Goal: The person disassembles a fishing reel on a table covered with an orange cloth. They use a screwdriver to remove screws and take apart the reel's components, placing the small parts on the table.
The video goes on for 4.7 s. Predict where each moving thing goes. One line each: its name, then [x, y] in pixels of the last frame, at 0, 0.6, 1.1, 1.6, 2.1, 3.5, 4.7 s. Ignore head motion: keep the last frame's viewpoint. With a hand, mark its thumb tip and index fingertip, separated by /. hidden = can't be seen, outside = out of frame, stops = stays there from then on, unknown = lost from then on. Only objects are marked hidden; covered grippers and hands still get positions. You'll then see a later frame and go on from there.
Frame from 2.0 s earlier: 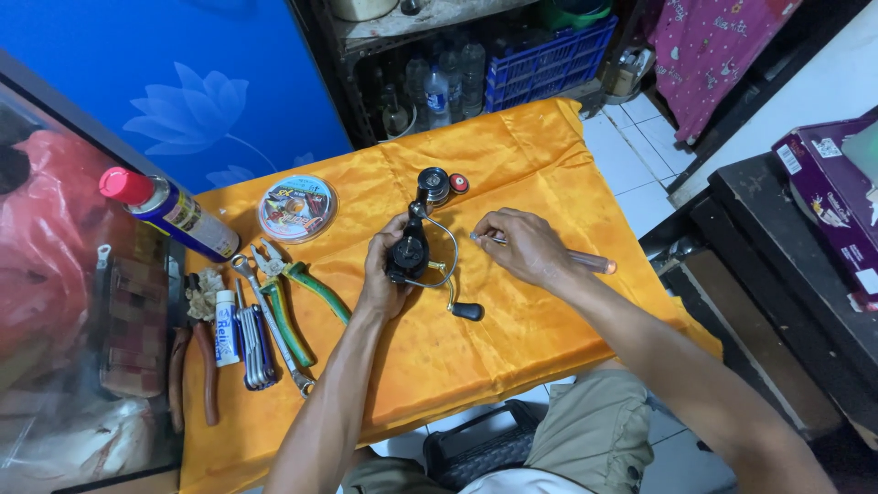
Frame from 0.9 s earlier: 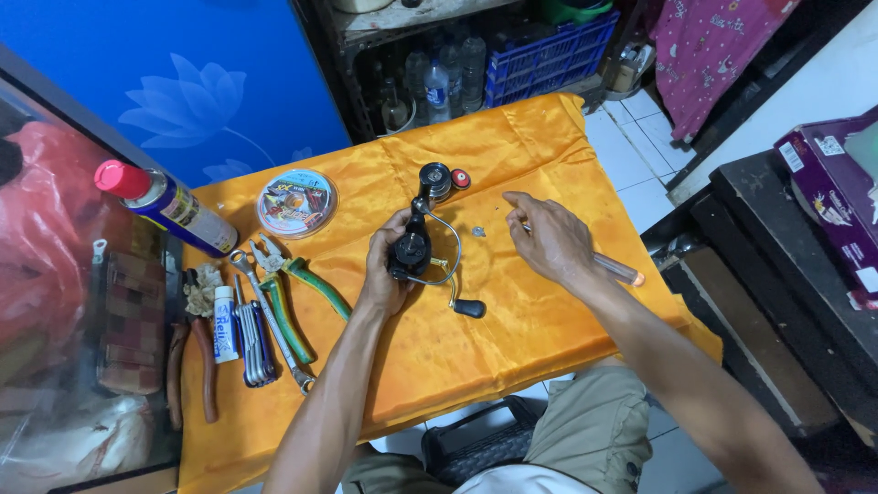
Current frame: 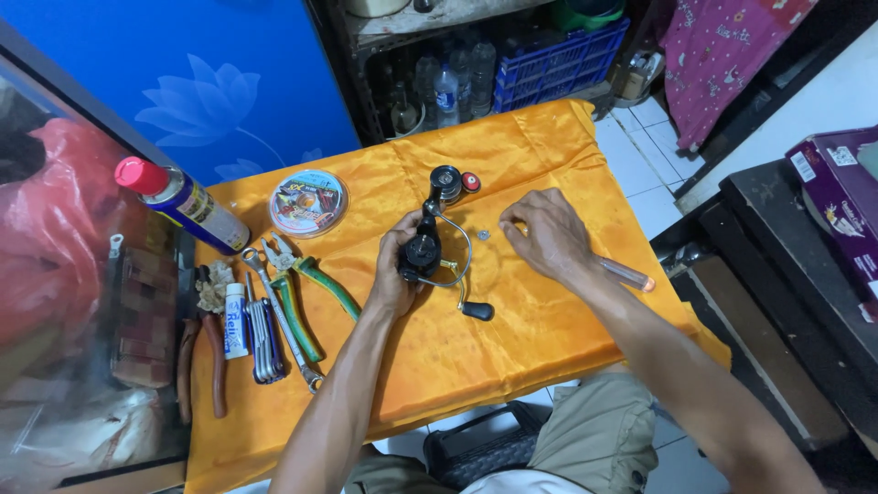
right hand: [508, 231]/[505, 226] [475, 242]/[474, 229] [492, 239]/[488, 218] [435, 270]/[432, 249] [427, 266]/[432, 250] [432, 263]/[436, 246] [431, 274]/[437, 250]

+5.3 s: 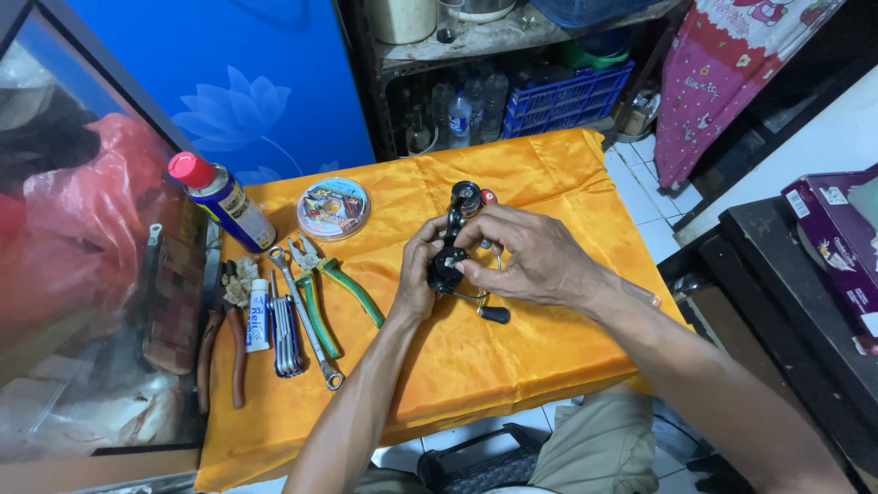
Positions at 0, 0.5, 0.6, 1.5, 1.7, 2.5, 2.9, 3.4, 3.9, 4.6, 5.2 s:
small black retainer plate: hidden [489, 232] [490, 233] [501, 241] [522, 232] [530, 246] [519, 254] stops
right hand: [462, 263]/[464, 248] [496, 238]/[488, 232] [498, 239]/[490, 234] [505, 253]/[506, 228] [525, 242]/[526, 219] [540, 253]/[531, 243] [531, 257]/[524, 254] [534, 258]/[527, 249] [466, 274]/[464, 261] [457, 272]/[459, 264] [451, 272]/[461, 263]

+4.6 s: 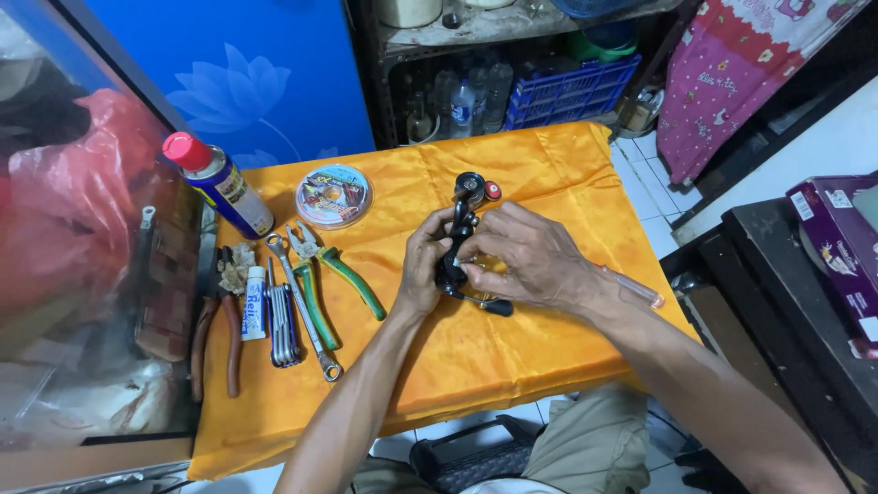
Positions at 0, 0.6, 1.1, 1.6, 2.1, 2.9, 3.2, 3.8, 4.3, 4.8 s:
right hand: [465, 265]/[468, 257] [459, 266]/[470, 256] [464, 267]/[472, 252] [465, 263]/[469, 254] [459, 269]/[461, 257] [469, 263]/[470, 258] [474, 260]/[476, 260] [481, 256]/[473, 258] [537, 232]/[527, 224] [530, 245]/[527, 242]

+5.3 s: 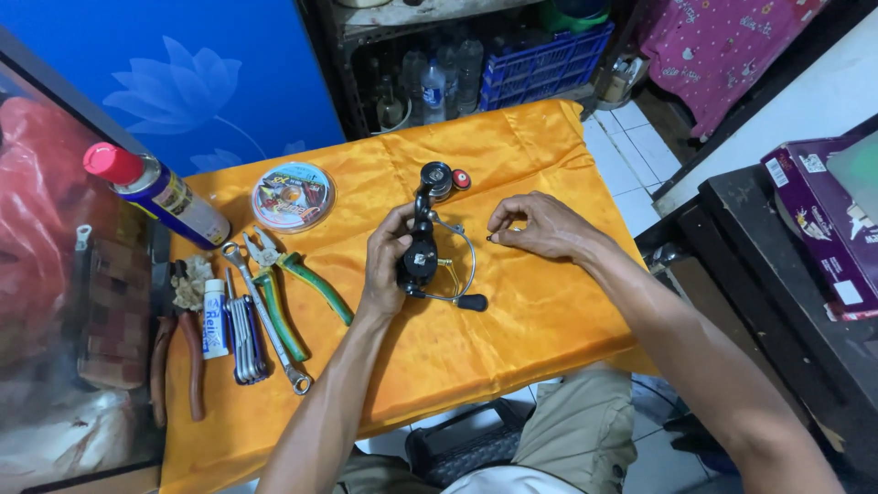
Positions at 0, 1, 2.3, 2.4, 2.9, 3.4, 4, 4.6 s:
right hand: [494, 241]/[492, 235] [464, 261]/[460, 236] [419, 274]/[433, 260] [422, 271]/[429, 260] [412, 268]/[417, 249] [445, 273]/[432, 238] [437, 299]/[433, 254] [450, 291]/[430, 245]

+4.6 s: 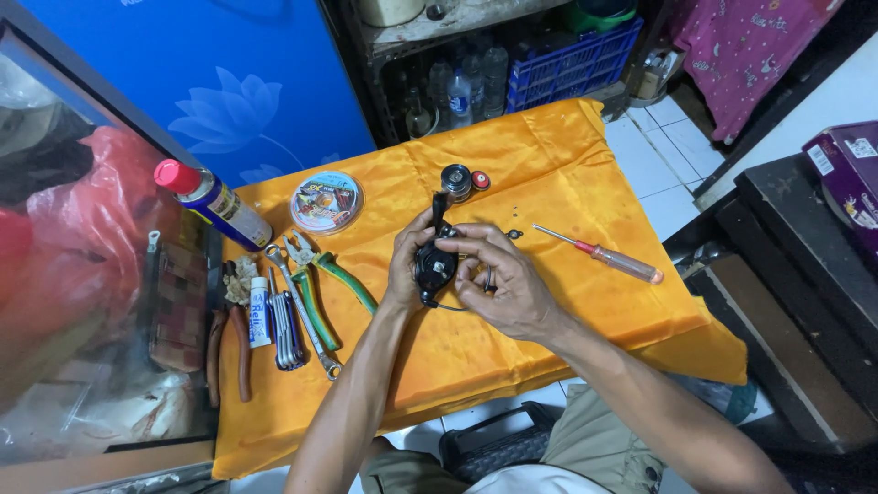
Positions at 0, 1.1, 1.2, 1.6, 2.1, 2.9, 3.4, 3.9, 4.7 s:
left hand: [432, 231]/[449, 195] [433, 229]/[451, 202] [433, 230]/[451, 204] [429, 229]/[448, 203] [430, 230]/[450, 206] [437, 234]/[459, 211] [450, 243]/[475, 220] [443, 239]/[467, 217] [435, 244]/[455, 217]
right hand: [463, 284]/[443, 241] [448, 273]/[442, 248] [449, 273]/[447, 252] [443, 270]/[444, 254] [443, 270]/[446, 252] [455, 274]/[453, 249] [460, 285]/[463, 253] [455, 287]/[478, 252] [451, 278]/[463, 236]

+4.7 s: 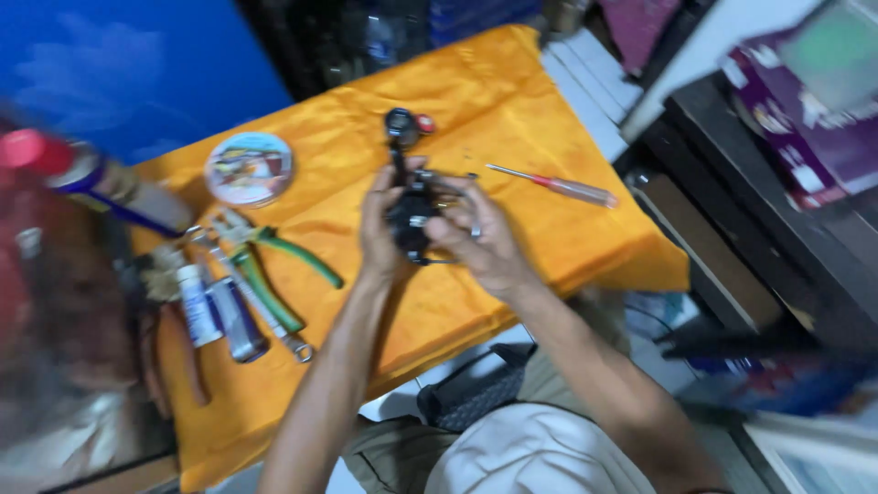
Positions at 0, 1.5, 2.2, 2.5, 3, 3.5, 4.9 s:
black spinning fishing reel: [413, 222] [402, 207] [406, 209] [402, 207] [401, 203] [397, 204] [384, 208]
left hand: [399, 192]/[416, 159] [388, 177]/[407, 164] [392, 182]/[403, 182] [386, 180]/[398, 178] [383, 180]/[398, 179] [381, 180]/[394, 180] [342, 170]/[373, 178]
right hand: [426, 225]/[429, 179] [420, 197]/[409, 169] [424, 203]/[409, 173] [417, 207]/[420, 155] [389, 250]/[386, 160] [383, 244]/[395, 151] [466, 223]/[525, 140]

